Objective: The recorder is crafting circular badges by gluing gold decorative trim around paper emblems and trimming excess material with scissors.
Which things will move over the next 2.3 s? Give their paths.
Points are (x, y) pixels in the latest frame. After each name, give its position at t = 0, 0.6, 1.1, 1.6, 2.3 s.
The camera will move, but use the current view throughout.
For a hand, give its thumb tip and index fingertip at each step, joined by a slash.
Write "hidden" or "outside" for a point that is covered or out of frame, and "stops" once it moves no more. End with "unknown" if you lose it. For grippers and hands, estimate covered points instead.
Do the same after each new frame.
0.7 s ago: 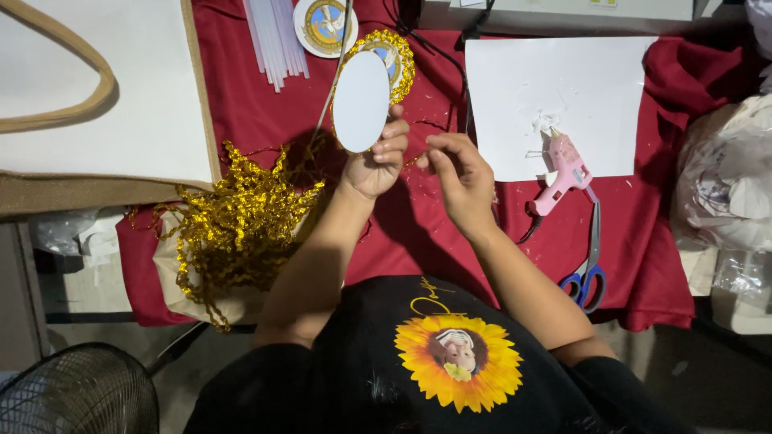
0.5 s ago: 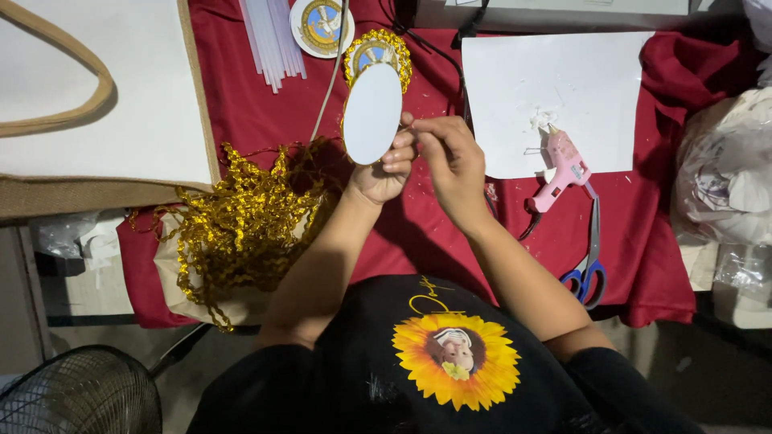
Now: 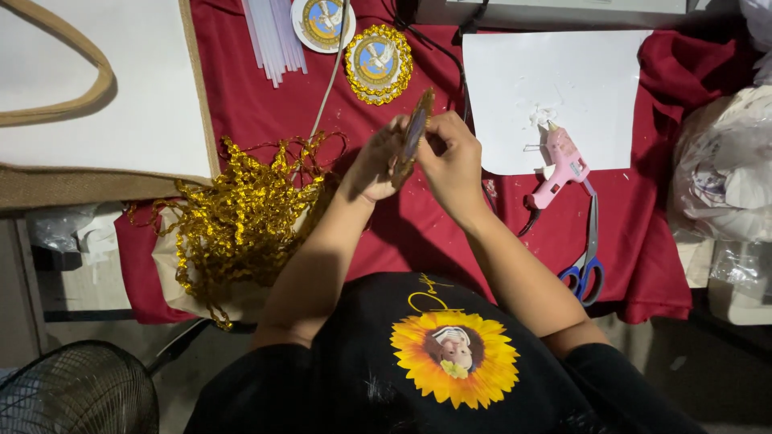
round paper badge with gold trim: (414, 136) (395, 79) stops
left hand: (395, 137)/(406, 128) (366, 91)/(362, 74) (383, 96)/(380, 96) (423, 204)/(424, 200) (405, 194)/(407, 184)
right hand: (412, 133)/(420, 132) (483, 185)/(486, 187) (479, 214)/(482, 221) (446, 220)/(440, 204) (414, 205)/(412, 179)

